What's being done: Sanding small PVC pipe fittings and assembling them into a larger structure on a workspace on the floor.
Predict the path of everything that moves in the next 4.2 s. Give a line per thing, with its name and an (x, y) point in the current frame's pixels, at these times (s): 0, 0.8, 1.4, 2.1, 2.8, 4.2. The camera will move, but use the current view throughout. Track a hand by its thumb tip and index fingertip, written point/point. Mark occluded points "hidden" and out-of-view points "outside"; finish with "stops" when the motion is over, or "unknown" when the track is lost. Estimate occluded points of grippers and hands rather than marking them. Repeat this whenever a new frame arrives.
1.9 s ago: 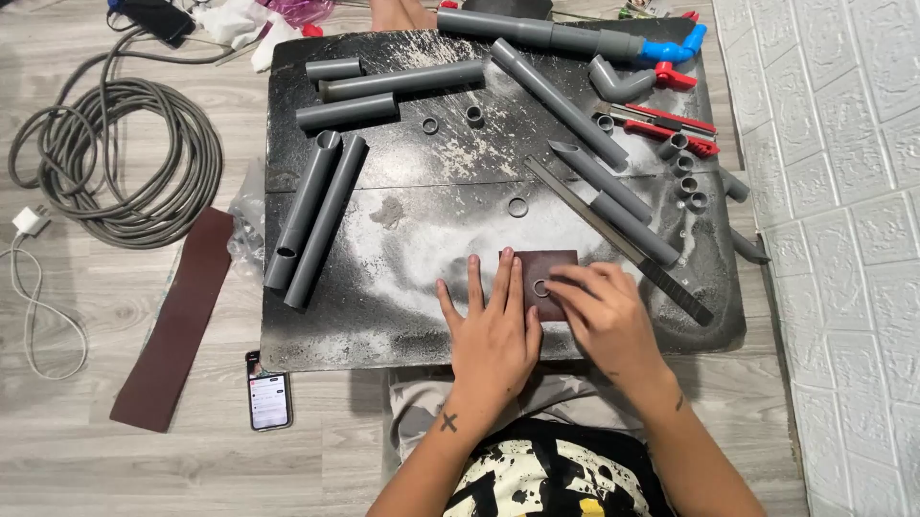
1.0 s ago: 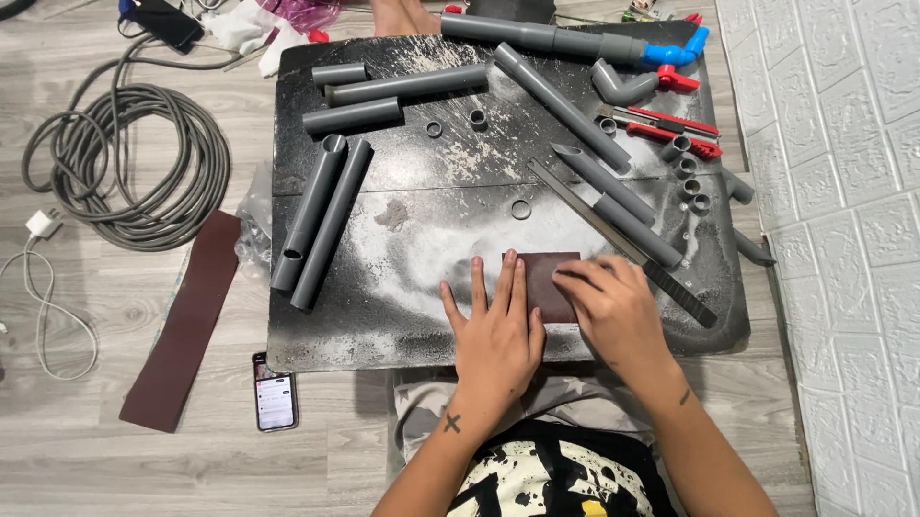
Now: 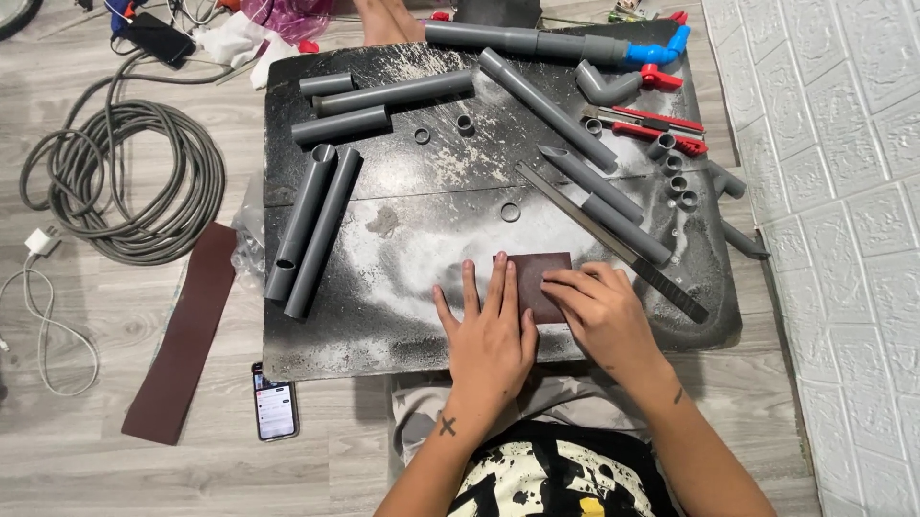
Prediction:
right hand: (555, 291)/(543, 288) (540, 295)/(535, 289) (551, 292)/(546, 290) (546, 298)/(533, 297) (539, 285)/(527, 286) (537, 287)/(525, 286)

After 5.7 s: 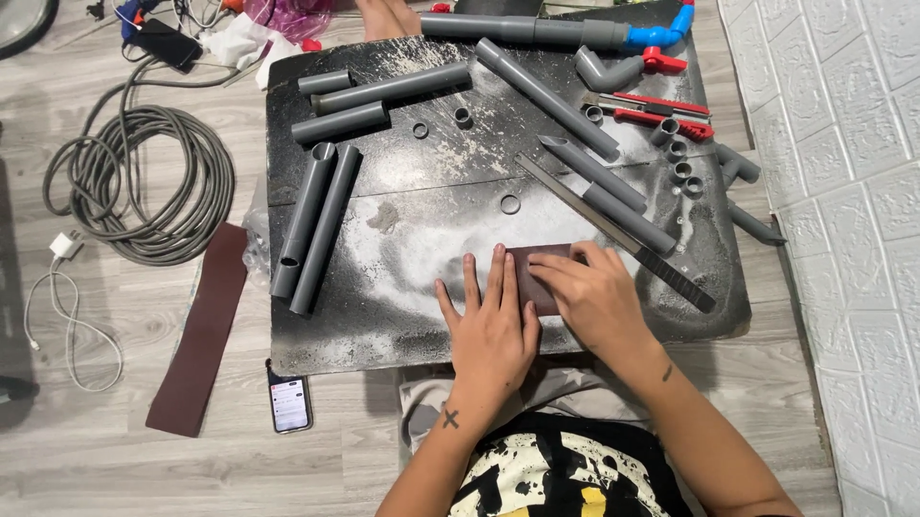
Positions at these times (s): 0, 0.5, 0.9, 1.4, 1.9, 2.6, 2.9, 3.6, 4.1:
small thin gray PVC ring: hidden hidden hidden hidden hidden hidden (539, 288) (526, 271) (526, 271)
red utility knife: (658, 115) (658, 115) (658, 115) (658, 115) (658, 115) (658, 115) (658, 115) (660, 106) (695, 148)
left hand: (528, 306)/(510, 257) (528, 304)/(510, 255) (528, 304)/(509, 255) (528, 303)/(509, 255) (530, 301)/(511, 255) (531, 306)/(511, 259) (530, 305)/(512, 259) (499, 358)/(446, 381) (491, 329)/(446, 361)
right hand: (544, 272)/(533, 271) (556, 281)/(545, 273) (554, 283)/(541, 280) (556, 281)/(548, 275) (562, 283)/(548, 280) (561, 278)/(547, 277) (557, 282)/(549, 277) (692, 113)/(671, 95) (696, 165)/(709, 121)

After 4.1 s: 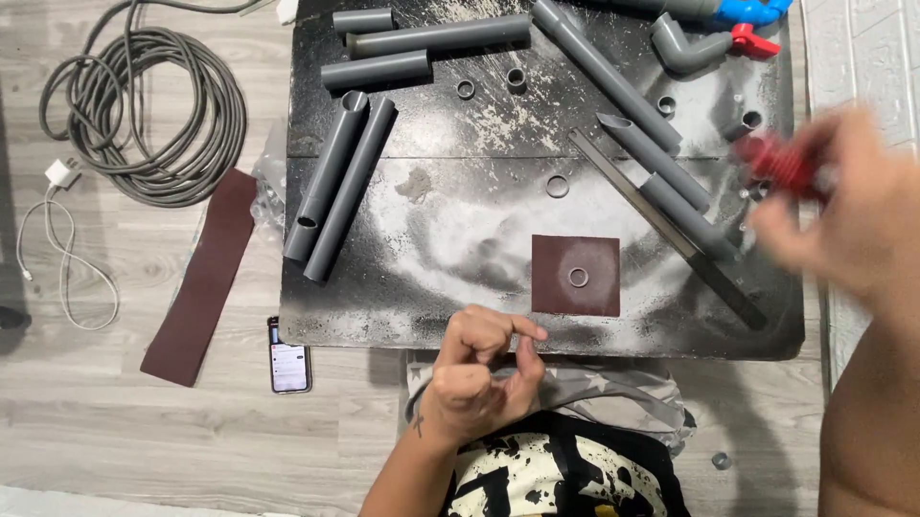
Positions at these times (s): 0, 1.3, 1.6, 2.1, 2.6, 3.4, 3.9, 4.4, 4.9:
red utility knife: (779, 164) (626, 330) (625, 331) (626, 334) (713, 205) (767, 92) stops
left hand: (538, 343)/(489, 376) (541, 323)/(502, 369) (545, 328)/(503, 370) (546, 335)/(517, 373) (544, 331)/(508, 365) (529, 320)/(489, 364) (556, 290)/(562, 254) (559, 293)/(556, 244) (559, 293)/(556, 242)
right hand: (775, 183)/(806, 136) (607, 348)/(588, 288) (608, 348)/(588, 290) (607, 350)/(586, 294) (713, 218)/(717, 160) (709, 150)/(707, 140) (582, 283)/(578, 276) (579, 294)/(576, 289) (577, 296)/(572, 290)

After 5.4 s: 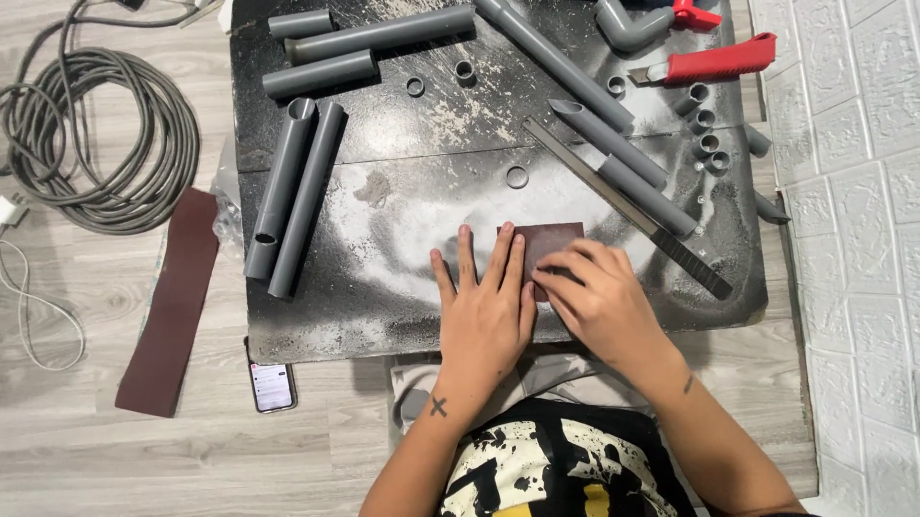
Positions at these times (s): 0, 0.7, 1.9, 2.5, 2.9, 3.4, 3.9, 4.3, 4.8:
small thin gray PVC ring: hidden (576, 297) (597, 316) (562, 268) stops
left hand: (530, 284)/(521, 236) (564, 312)/(566, 271) (555, 326)/(571, 288) (525, 283)/(537, 252) (530, 279)/(532, 248) (526, 290)/(526, 238) stops
right hand: (543, 283)/(537, 279) (576, 319)/(590, 284) (583, 337)/(608, 300) (554, 276)/(555, 247) (561, 278)/(549, 268) (556, 282)/(557, 260) (551, 279)/(545, 269) (559, 287)/(564, 267) (559, 280)/(557, 272)

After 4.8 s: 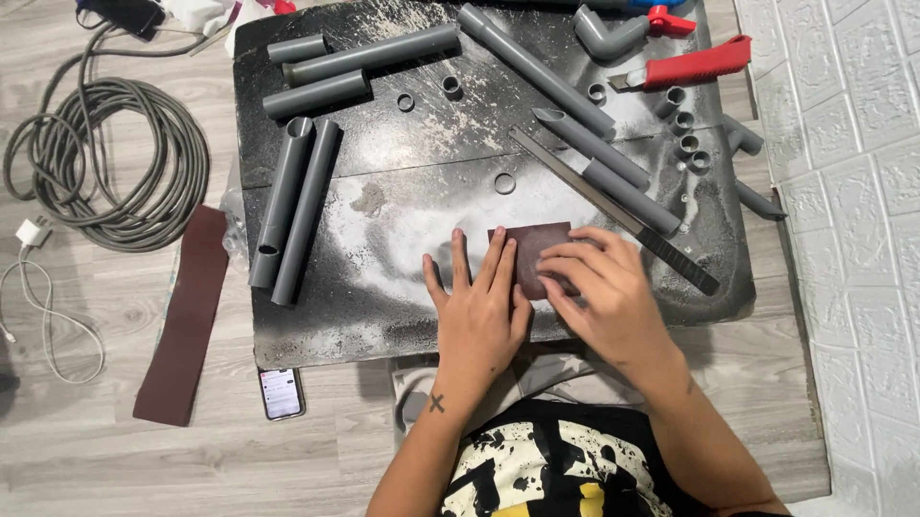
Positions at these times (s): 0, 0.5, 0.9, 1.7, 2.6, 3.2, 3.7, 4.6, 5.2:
small thin gray PVC ring: (540, 265) (546, 262) (538, 268) hidden (549, 274) (559, 330) (568, 339) (605, 267) (582, 272)
right hand: (545, 278)/(542, 270) (547, 281)/(548, 276) (554, 273)/(543, 271) (533, 270)/(526, 256) (544, 279)/(535, 268) (566, 346)/(581, 330) (579, 348)/(591, 336) (653, 258)/(649, 242) (578, 281)/(574, 260)

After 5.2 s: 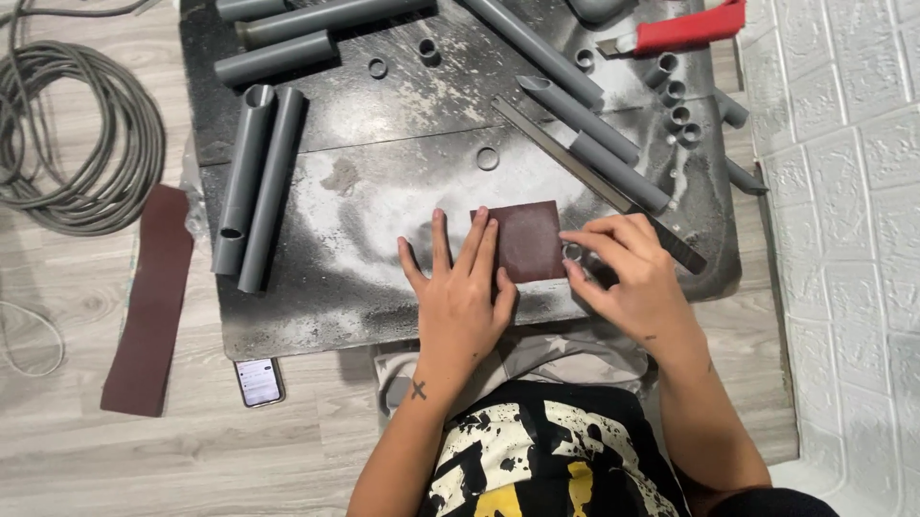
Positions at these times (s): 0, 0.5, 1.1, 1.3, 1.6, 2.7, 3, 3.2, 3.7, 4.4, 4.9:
small thin gray PVC ring: (572, 251) (506, 182) outside hidden hidden hidden hidden hidden hidden (493, 256) (511, 255)
left hand: (499, 270)/(495, 220) (503, 198)/(503, 177) (394, 122)/(388, 94) (460, 189)/(456, 163) (466, 203)/(460, 176) (473, 218)/(466, 190) (474, 220)/(467, 193) (473, 220)/(466, 193) (461, 225)/(453, 193) (467, 247)/(468, 208) (470, 241)/(470, 198)
right hand: (568, 260)/(564, 238) (514, 191)/(515, 166) outside unknown

